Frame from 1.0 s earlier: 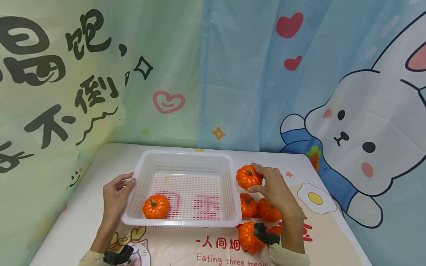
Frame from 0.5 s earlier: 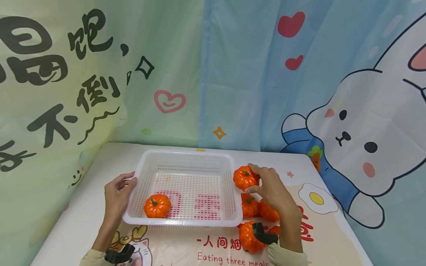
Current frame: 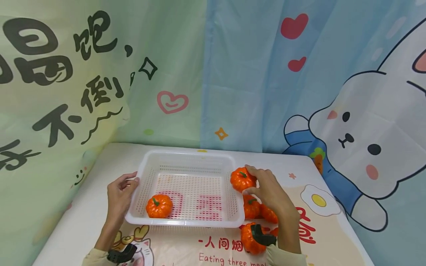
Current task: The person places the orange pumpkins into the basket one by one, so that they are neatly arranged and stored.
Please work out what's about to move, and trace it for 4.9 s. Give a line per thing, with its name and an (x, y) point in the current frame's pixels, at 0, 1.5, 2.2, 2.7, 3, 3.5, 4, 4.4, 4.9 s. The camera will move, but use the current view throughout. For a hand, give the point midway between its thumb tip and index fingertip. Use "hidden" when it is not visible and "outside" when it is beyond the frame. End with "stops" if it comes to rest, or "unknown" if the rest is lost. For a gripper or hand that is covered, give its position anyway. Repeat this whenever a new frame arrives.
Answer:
small orange pumpkin: (243, 180) (227, 180) (216, 179) (207, 180) (203, 180) (199, 180) (195, 179) (192, 178) (184, 177)
right hand: (249, 177) (233, 176) (222, 176) (214, 177) (209, 178) (206, 178) (202, 177) (198, 176) (191, 176)

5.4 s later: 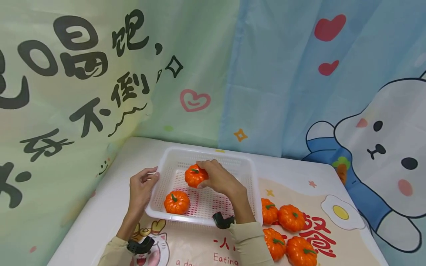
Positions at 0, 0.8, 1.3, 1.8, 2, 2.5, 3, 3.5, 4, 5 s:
small orange pumpkin: (196, 176) (191, 175) (189, 173) (187, 173) (186, 174) (186, 177) stops
right hand: (203, 174) (198, 173) (196, 171) (194, 172) (193, 173) (192, 175) (190, 177) (190, 177) (190, 176) (192, 174)

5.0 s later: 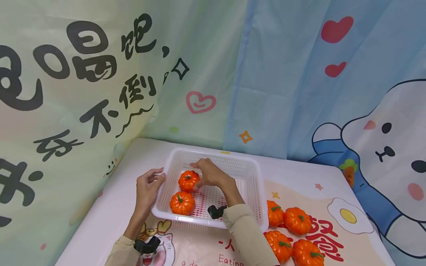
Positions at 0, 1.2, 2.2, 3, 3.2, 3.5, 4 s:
right hand: (198, 175) (227, 174) (257, 178) (274, 190) (276, 194) (274, 202) (274, 208)

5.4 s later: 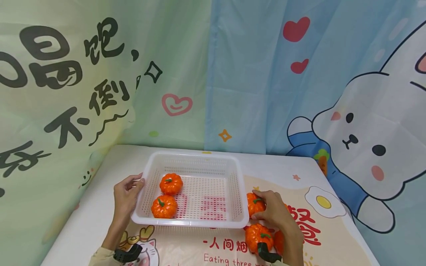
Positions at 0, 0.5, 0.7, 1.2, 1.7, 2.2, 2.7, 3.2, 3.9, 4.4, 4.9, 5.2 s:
small orange pumpkin: (255, 205) (257, 205) (258, 206) (261, 205) (263, 204) (265, 204) (267, 204) (266, 203) (265, 202) stops
right hand: (255, 200) (258, 201) (260, 201) (263, 200) (265, 200) (268, 199) (269, 199) (269, 199) (268, 198) stops

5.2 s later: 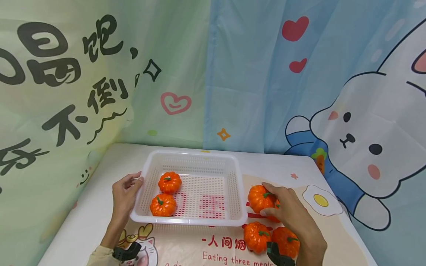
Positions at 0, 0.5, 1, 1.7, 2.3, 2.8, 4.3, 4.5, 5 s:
small orange pumpkin: (261, 199) (257, 195) (249, 193) (239, 193) (229, 197) (222, 199) (204, 204) (202, 205) (199, 205)
right hand: (264, 195) (260, 193) (252, 190) (243, 190) (232, 194) (224, 196) (208, 201) (207, 202) (203, 202)

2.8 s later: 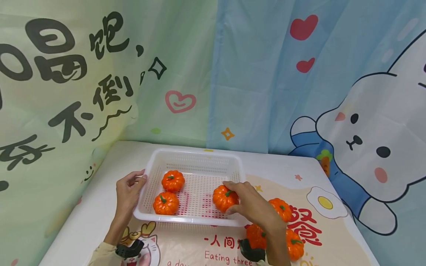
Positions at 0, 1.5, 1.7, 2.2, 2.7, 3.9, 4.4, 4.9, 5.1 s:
small orange pumpkin: (226, 199) (207, 204) (205, 204) (202, 205) (199, 205) (194, 206) stops
right hand: (228, 196) (211, 201) (210, 201) (206, 202) (204, 202) (198, 204) stops

